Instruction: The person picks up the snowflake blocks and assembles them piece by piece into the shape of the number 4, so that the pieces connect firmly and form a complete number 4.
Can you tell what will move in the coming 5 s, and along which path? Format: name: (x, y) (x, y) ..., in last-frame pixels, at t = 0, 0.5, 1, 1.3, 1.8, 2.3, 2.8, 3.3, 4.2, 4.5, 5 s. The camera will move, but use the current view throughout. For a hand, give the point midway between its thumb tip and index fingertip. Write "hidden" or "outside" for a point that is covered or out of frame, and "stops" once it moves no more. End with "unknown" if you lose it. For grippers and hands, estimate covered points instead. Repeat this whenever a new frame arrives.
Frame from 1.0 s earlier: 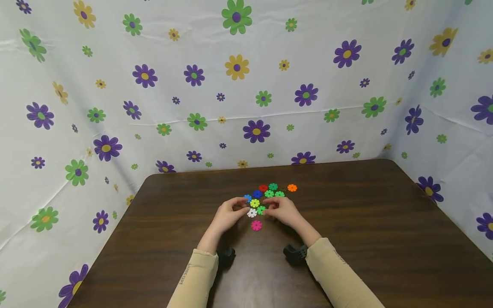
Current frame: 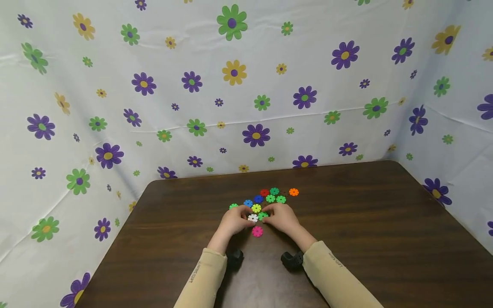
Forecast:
white snowflake block: (253, 218) (250, 220) (248, 218) (248, 210) (250, 202) (251, 201) (252, 202) (253, 202) (245, 206) (238, 203) (235, 201)
light green snowflake block: (263, 216) (263, 217) (263, 217) (263, 207) (260, 203) (261, 203) (261, 203) (261, 203) (254, 204) (247, 199) (244, 197)
left hand: (253, 220) (251, 223) (248, 219) (248, 211) (250, 206) (251, 205) (252, 206) (253, 207) (256, 207) (250, 202) (247, 199)
right hand: (261, 217) (262, 220) (262, 216) (264, 207) (262, 206) (263, 206) (263, 206) (261, 206) (263, 204) (280, 210) (288, 217)

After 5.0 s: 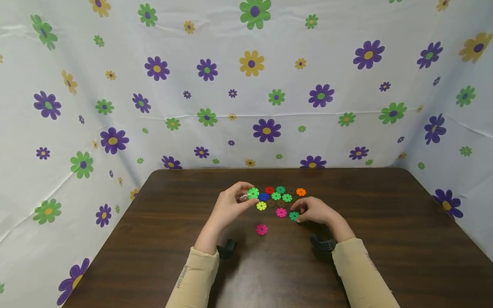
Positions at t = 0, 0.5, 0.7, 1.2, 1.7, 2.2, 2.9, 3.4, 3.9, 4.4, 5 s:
white snowflake block: (244, 197) (245, 198) (246, 198) (246, 198) (249, 200) (250, 199) (253, 200) (253, 202) (254, 206) (248, 203) (244, 203)
light green snowflake block: (253, 193) (255, 194) (255, 194) (255, 194) (259, 195) (260, 196) (263, 198) (263, 200) (262, 204) (258, 200) (255, 199)
dark green snowflake block: (294, 216) (295, 216) (297, 217) (295, 211) (282, 191) (275, 190) (271, 193) (270, 195) (269, 200) (264, 196) (261, 194)
left hand: (257, 196) (258, 197) (259, 197) (258, 196) (262, 198) (263, 198) (266, 201) (265, 203) (268, 209) (262, 204) (259, 202)
right hand: (294, 217) (296, 220) (297, 220) (295, 212) (283, 192) (277, 191) (274, 194) (270, 196) (272, 199) (279, 206) (281, 212)

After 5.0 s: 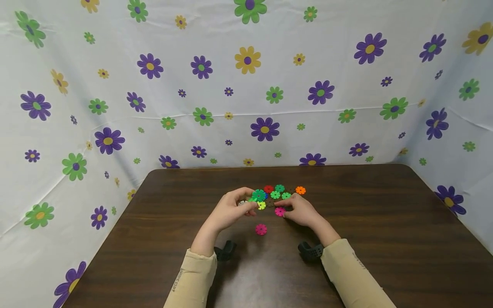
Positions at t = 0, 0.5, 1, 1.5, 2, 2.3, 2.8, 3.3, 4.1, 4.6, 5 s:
white snowflake block: (242, 204) (242, 203) (242, 203) (246, 208) (248, 211) (248, 213) hidden hidden hidden hidden hidden
light green snowflake block: (253, 199) (253, 200) (253, 199) hidden hidden hidden (251, 203) (250, 204) (243, 203) stops
dark green snowflake block: (259, 195) (259, 196) (259, 195) (255, 193) (258, 196) (260, 198) (260, 199) (259, 200) (251, 199) stops
pink snowflake block: (280, 211) (281, 213) (282, 212) (278, 195) (272, 191) (270, 190) (268, 190) (267, 192) (257, 191) stops
right hand: (280, 212) (280, 215) (283, 211) (278, 192) (275, 188) (273, 189) (271, 190) (271, 191) (265, 199) (257, 229) (259, 231)

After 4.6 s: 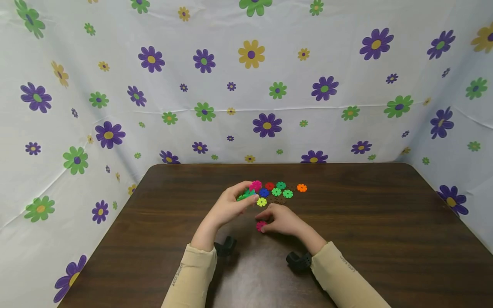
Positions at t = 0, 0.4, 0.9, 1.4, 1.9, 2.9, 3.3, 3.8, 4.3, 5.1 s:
pink snowflake block: (256, 187) (256, 186) (257, 187) (260, 190) (263, 194) (262, 191) (262, 194) (258, 194) stops
pink snowflake block: (261, 226) (263, 225) (272, 210) (274, 190) (272, 187) (270, 186) (269, 188) (265, 188) (262, 185) (261, 186)
right hand: (258, 226) (260, 228) (269, 208) (277, 188) (276, 186) (274, 185) (272, 188) (276, 184) (280, 200) (282, 205)

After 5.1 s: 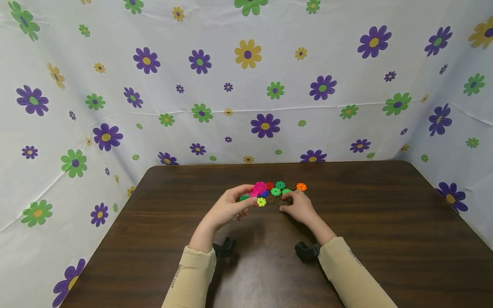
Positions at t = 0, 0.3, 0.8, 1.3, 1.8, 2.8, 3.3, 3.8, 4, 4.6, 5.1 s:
brown snowflake block: (284, 202) (286, 201) (281, 188) (279, 183) (275, 187) (273, 185) (271, 185) (272, 185) (274, 185) (271, 183) (270, 183)
left hand: (256, 196) (257, 196) (261, 199) (263, 200) (264, 202) (263, 200) (263, 201) (265, 202) (267, 202) (262, 200) (261, 199)
right hand: (281, 205) (284, 204) (284, 186) (282, 182) (278, 185) (274, 182) (274, 182) (274, 182) (277, 179) (304, 181) (301, 186)

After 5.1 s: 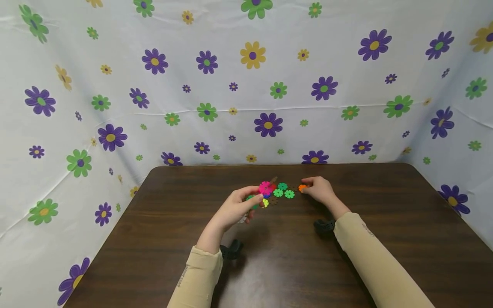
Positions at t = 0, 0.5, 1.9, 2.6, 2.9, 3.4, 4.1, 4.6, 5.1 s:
dark green snowflake block: (252, 200) (252, 201) (251, 198) (251, 198) (251, 197) (249, 197) (255, 203) (259, 208) (259, 208)
orange snowflake block: (303, 188) (302, 190) (285, 172) (281, 172) stops
right hand: (303, 186) (302, 190) (286, 170) (283, 171) (283, 171) (281, 172) (281, 171) (282, 171) (289, 168)

